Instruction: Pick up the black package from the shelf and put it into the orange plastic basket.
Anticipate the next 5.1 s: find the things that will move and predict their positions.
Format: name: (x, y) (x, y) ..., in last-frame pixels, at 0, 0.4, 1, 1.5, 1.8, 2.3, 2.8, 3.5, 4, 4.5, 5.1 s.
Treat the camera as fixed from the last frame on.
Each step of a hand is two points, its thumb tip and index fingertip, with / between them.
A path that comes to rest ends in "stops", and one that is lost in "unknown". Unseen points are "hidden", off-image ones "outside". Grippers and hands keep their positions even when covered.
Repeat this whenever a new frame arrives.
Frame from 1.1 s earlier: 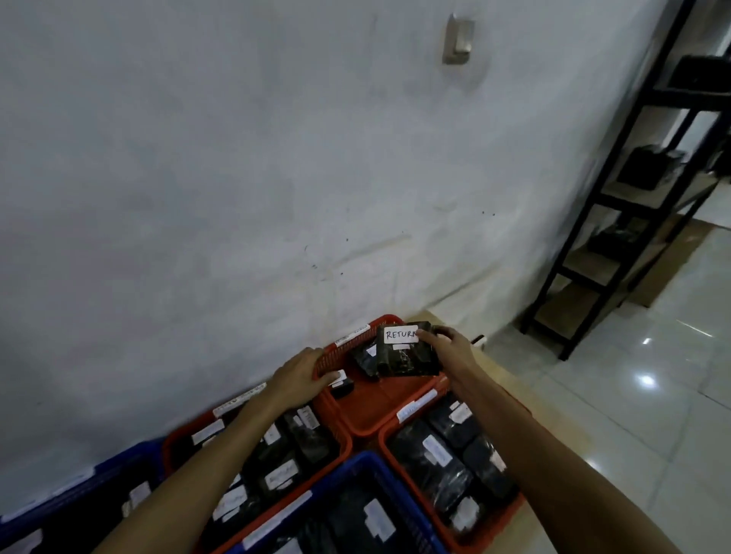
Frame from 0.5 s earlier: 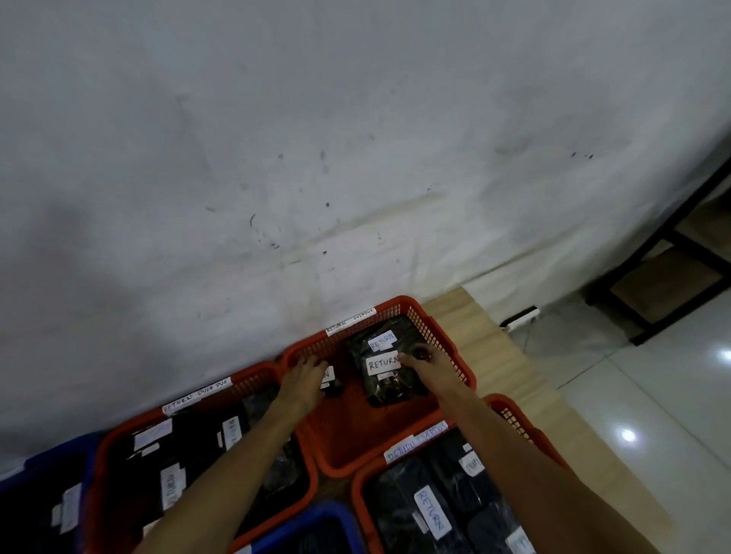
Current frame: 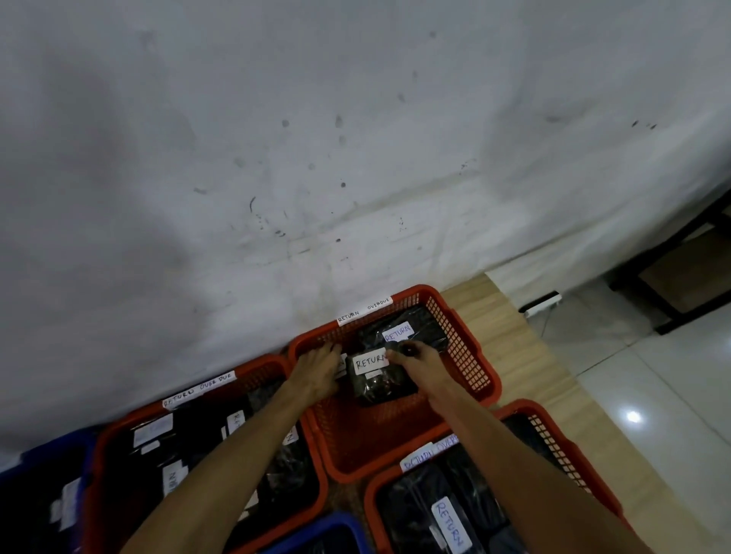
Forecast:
black wrapped package with RETURN label: (379, 374) (363, 329) (335, 353) (333, 364) stops
small black package with RETURN label: (342, 368) (342, 398) (346, 406) stops
left hand: (338, 385)/(338, 352) (332, 390)/(325, 376) (308, 356)/(304, 334) (305, 364)/(306, 350) (304, 364)/(305, 352) (307, 370)/(297, 342) outside unknown
right hand: (386, 355)/(393, 347) (368, 311)/(377, 306) (342, 335)/(349, 318) (339, 347)/(342, 332) (346, 380)/(334, 350) (334, 367)/(328, 339) (72, 399)/(81, 364) unknown

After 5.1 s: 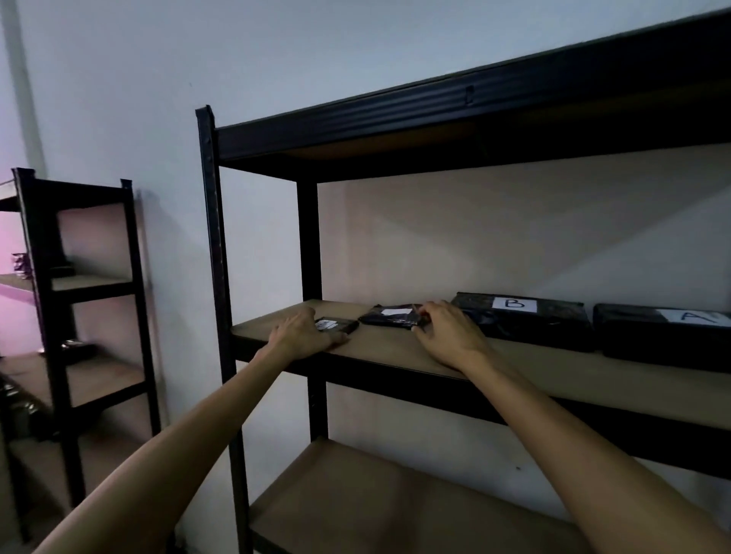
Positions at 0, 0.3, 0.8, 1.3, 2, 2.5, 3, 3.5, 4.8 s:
flat black package with RETURN label: (332, 327) (342, 305) (386, 297) (427, 275) outside hidden hidden hidden hidden
left hand: (348, 334)/(314, 315) (346, 332)/(321, 277) (383, 337)/(365, 257) (395, 334)/(374, 288) (621, 443)/(583, 420) outside unknown
right hand: (416, 326)/(418, 314) (416, 322)/(419, 318) (405, 300)/(407, 290) (451, 283)/(454, 273) outside unknown

